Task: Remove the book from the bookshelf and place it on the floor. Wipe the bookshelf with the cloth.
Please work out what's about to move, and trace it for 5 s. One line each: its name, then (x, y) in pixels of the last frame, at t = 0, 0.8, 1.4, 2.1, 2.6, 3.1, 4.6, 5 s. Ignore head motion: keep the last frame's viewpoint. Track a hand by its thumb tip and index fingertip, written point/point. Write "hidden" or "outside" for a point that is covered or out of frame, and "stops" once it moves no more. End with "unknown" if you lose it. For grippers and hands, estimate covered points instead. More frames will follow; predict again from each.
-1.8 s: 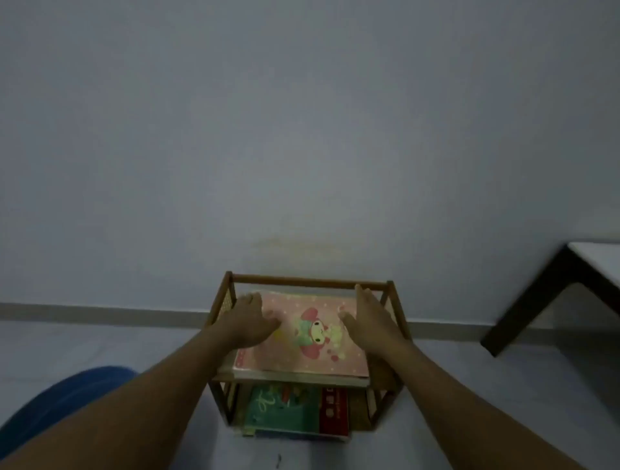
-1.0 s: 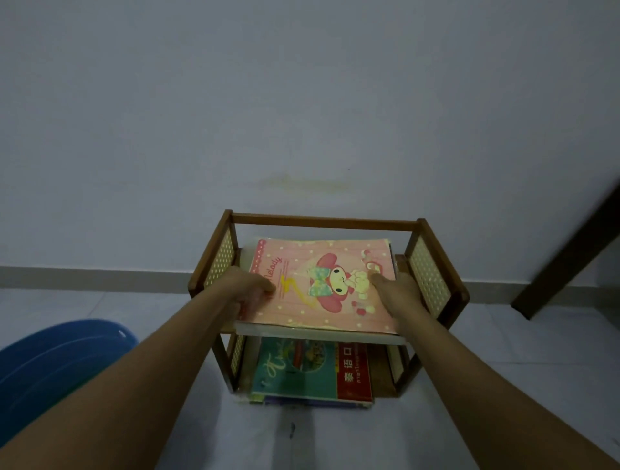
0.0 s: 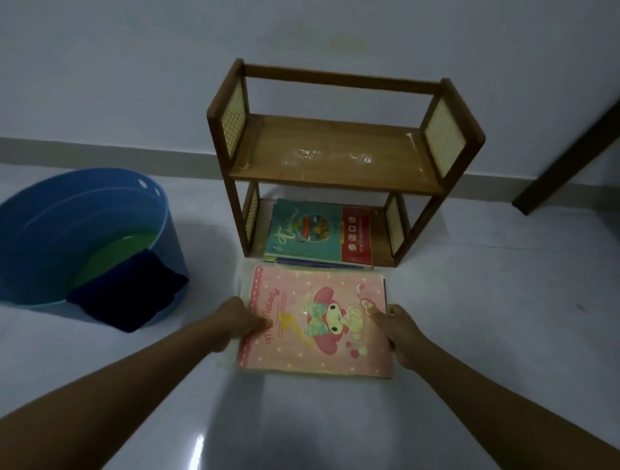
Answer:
teal and red Thailand book: (319, 233) (320, 232) (325, 234) (318, 314) (311, 294) stops
purple Thai textbook in plastic sleeve: (315, 264) (317, 265) (316, 262) (312, 360) (284, 379) (284, 379) hidden hidden
dark blue cloth: (129, 291) (129, 291) (129, 291) (129, 291) (169, 285) (272, 185) (289, 158) (402, 169)
left hand: (268, 326)/(262, 323) (296, 231)/(291, 232) (285, 227)/(286, 230) (261, 306)/(234, 295) (136, 286)/(127, 268) (233, 117)/(228, 104) (239, 87)/(240, 55) (243, 85)/(244, 55)
right hand: (365, 303)/(371, 310) (355, 238)/(354, 238) (365, 235)/(362, 238) (359, 314)/(381, 299) (211, 244)/(231, 220) (239, 173)/(244, 160) (274, 161)/(281, 146) (391, 163)/(398, 171)

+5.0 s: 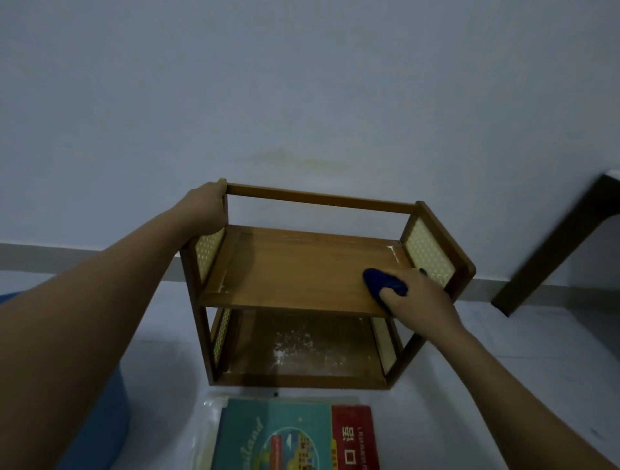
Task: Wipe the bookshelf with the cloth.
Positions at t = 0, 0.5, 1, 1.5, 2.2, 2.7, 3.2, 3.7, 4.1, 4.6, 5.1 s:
dark blue cloth: (387, 285) (278, 230) (272, 282) (245, 271) (253, 235) (255, 253) (362, 240) (361, 198) (348, 312) (340, 330) (298, 362)
left hand: (219, 204)/(223, 175) (218, 204)/(223, 177) (216, 205)/(222, 181) (216, 203)/(220, 176) (217, 204)/(222, 179) (219, 204)/(224, 185) (218, 208)/(222, 178) (217, 205)/(221, 174) (162, 250)/(159, 236) (218, 344)/(214, 326) (217, 353)/(220, 340)
right hand: (379, 287)/(388, 297) (254, 237)/(257, 222) (269, 286)/(264, 290) (204, 294)/(206, 278) (231, 256)/(228, 233) (242, 271)/(248, 250) (361, 246)/(368, 222) (369, 223)/(349, 187) (349, 343)/(335, 309) (337, 347)/(330, 316) (297, 373)/(294, 375)

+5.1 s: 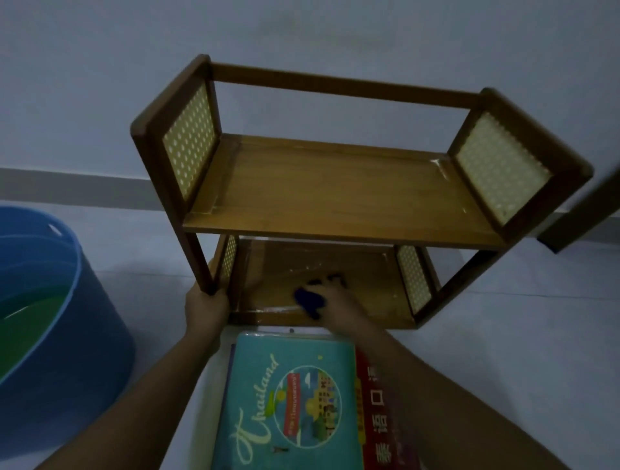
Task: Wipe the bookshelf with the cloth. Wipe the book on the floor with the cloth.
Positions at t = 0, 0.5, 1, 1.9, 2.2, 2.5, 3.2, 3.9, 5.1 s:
dark blue cloth: (316, 296) (258, 296) (367, 273) (347, 300) (324, 287) (298, 291) (250, 305) (403, 322) (337, 418)
left hand: (223, 284)/(226, 270) (222, 289)/(221, 271) (223, 286)/(227, 270) (220, 285)/(220, 266) (221, 287)/(218, 268) (220, 286)/(218, 268) (225, 284)/(221, 267) (227, 349)/(199, 318) (251, 411)/(241, 355)
right hand: (315, 307)/(312, 308) (230, 316)/(227, 304) (371, 279)/(364, 258) (342, 308)/(331, 304) (319, 300)/(309, 281) (298, 307)/(283, 281) (252, 318)/(242, 295) (433, 329)/(411, 290) (283, 460)/(291, 396)

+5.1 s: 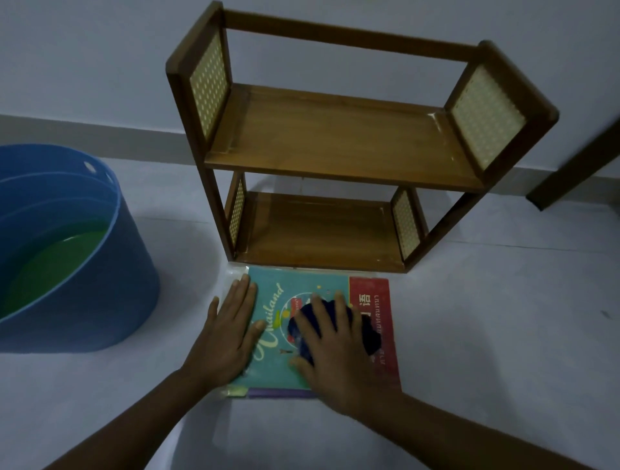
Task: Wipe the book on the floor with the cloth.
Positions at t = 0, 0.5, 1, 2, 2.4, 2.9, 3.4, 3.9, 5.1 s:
teal and red Thailand book: (314, 331) (314, 331) (314, 331) (314, 331) (316, 327) (390, 306) (307, 353) (302, 357) (308, 344)
dark blue cloth: (332, 328) (307, 354) (272, 335) (366, 328) (410, 330) (475, 318) (395, 301) (331, 296) (433, 376)
left hand: (263, 320)/(253, 280) (257, 318)/(251, 281) (233, 307)/(227, 271) (276, 318)/(259, 275) (313, 375)/(309, 325) (374, 325)/(380, 282) (280, 307)/(280, 288) (271, 345)/(271, 297) (249, 310)/(253, 276)
right hand: (289, 354)/(295, 312) (271, 382)/(261, 359) (236, 367)/(232, 345) (361, 343)/(345, 321) (403, 312)/(398, 298) (479, 296)/(474, 287) (391, 297)/(387, 270) (325, 303)/(314, 287) (346, 364)/(330, 352)

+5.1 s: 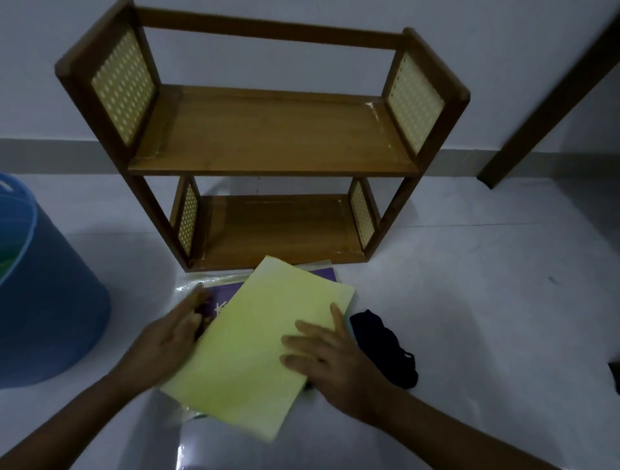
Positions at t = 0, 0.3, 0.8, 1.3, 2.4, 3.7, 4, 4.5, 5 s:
teal and red Thailand book: (262, 344) (322, 249) (468, 275) (447, 311) (426, 313) stops
purple Thai textbook in plastic sleeve: (223, 298) (223, 298) (223, 298) (223, 298) (223, 298) (270, 329) (282, 296) (276, 338) (270, 337)
dark blue cloth: (384, 349) (384, 349) (384, 349) (384, 349) (274, 278) (369, 339) (373, 347) (368, 366) (361, 340)
left hand: (198, 317)/(203, 282) (273, 281)/(259, 240) (443, 290)/(423, 258) (419, 298)/(414, 272) (226, 397)/(202, 304) (221, 406)/(274, 343) (262, 310)/(289, 275) (238, 321)/(241, 323) (226, 338)/(227, 298)
right hand: (301, 359)/(285, 350) (391, 262)/(382, 238) (511, 249)/(495, 245) (459, 276)/(456, 265) (271, 289)/(271, 265) (362, 360)/(360, 323) (363, 336)/(373, 292) (325, 318)/(327, 291) (363, 342)/(351, 321)

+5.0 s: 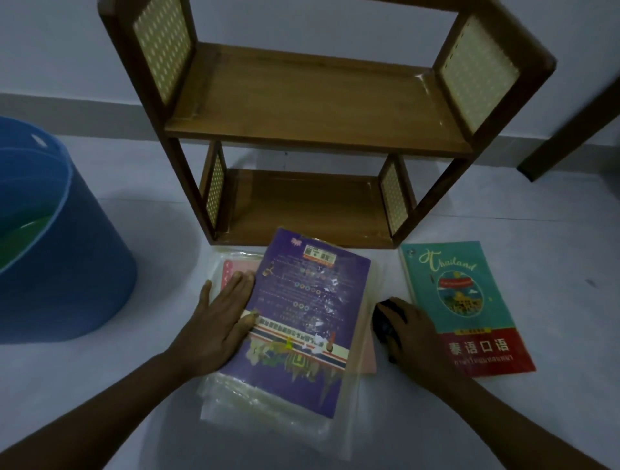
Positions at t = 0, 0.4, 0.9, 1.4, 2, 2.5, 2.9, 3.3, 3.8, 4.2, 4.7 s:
purple Thai textbook in plastic sleeve: (298, 320) (298, 320) (298, 320) (298, 320) (298, 320) (293, 318) (329, 221) (324, 243) (500, 311) (482, 314) (490, 312)
dark blue cloth: (387, 328) (298, 349) (291, 314) (274, 340) (375, 315) (414, 358) (414, 358) (414, 358) (414, 358) (414, 358) (411, 310)
left hand: (252, 314)/(254, 274) (249, 312)/(253, 276) (248, 312)/(255, 276) (246, 310)/(251, 275) (247, 314)/(252, 277) (236, 307)/(245, 270) (280, 259)/(263, 247) (281, 248)/(272, 229) (458, 283)/(446, 274) (451, 298)/(450, 276) (257, 349)/(242, 272)
right hand: (387, 330)/(376, 308) (266, 370)/(255, 355) (260, 334)/(247, 311) (274, 357)/(261, 345) (373, 328)/(371, 306) (333, 371)/(314, 358) (429, 216)/(417, 204) (370, 263)/(368, 251) (540, 284)/(538, 274) (519, 293)/(523, 284) (410, 328)/(414, 284)

